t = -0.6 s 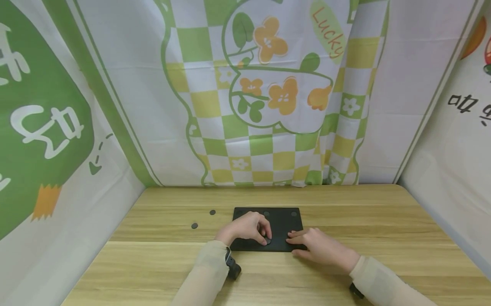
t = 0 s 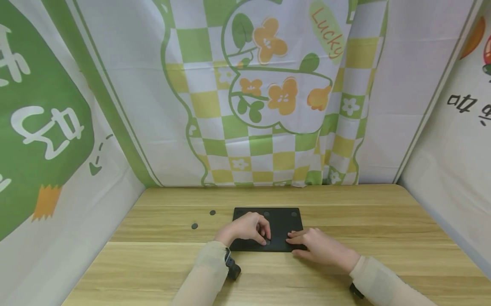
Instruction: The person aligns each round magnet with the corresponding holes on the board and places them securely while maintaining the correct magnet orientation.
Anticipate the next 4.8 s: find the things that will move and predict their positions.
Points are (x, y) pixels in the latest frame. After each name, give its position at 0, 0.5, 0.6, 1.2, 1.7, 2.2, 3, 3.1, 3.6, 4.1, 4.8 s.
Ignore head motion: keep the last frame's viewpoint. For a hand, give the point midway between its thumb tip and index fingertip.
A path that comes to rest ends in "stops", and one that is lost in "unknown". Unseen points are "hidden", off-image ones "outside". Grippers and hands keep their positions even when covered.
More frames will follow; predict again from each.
left hand: (260, 239) (255, 237) (254, 237) (244, 229) (233, 226) (221, 223) (204, 222) (202, 221) (195, 222) (191, 223) (191, 224)

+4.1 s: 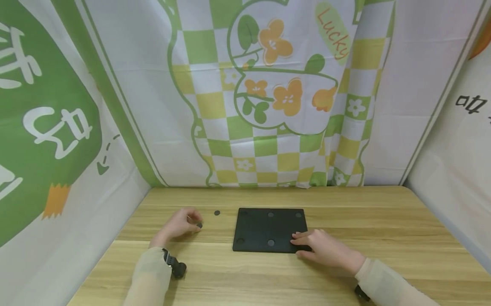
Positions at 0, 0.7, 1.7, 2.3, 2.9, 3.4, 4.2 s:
round dark gray magnet: (199, 225) (199, 225) (200, 225) (203, 226) (209, 224) (215, 223) (223, 223)
left hand: (196, 223) (195, 224) (196, 224) (198, 225) (204, 223) (210, 223) (217, 223)

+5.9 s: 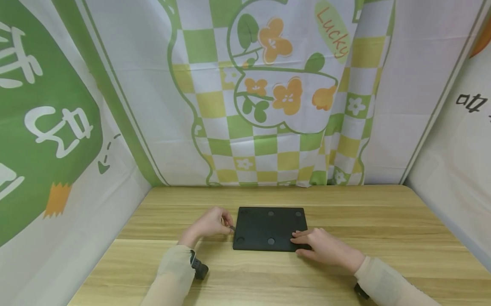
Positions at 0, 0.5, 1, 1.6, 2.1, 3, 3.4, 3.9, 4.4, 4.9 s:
round dark gray magnet: (232, 229) (235, 230) (238, 233) (240, 236) (241, 237) stops
left hand: (226, 228) (228, 229) (231, 231) (234, 234) (234, 236) (234, 237) (234, 238) (234, 238) (233, 237) (229, 232)

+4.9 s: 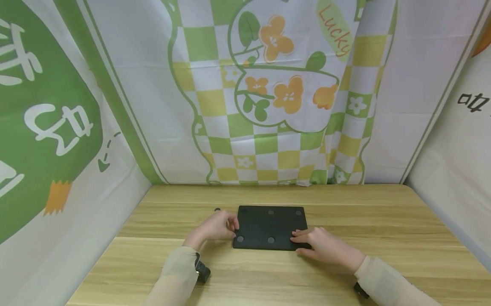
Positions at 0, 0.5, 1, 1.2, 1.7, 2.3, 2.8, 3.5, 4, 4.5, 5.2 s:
left hand: (229, 231) (224, 223) (219, 218) (217, 217) (215, 214) (214, 211) stops

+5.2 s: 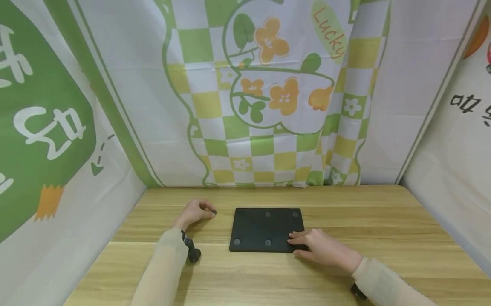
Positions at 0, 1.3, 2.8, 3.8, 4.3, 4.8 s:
round dark gray magnet: (214, 212) (214, 212) (222, 209) (233, 206) (236, 207) (239, 210)
left hand: (209, 211) (209, 211) (217, 208) (228, 205) (231, 206) (232, 208)

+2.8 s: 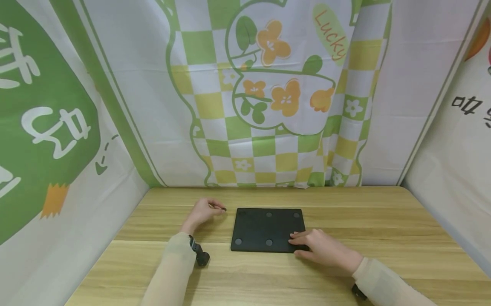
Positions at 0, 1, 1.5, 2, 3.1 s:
round dark gray magnet: (224, 209) (235, 206) (238, 207) (240, 210) (243, 212)
left hand: (219, 208) (230, 205) (232, 206) (234, 208) (236, 211)

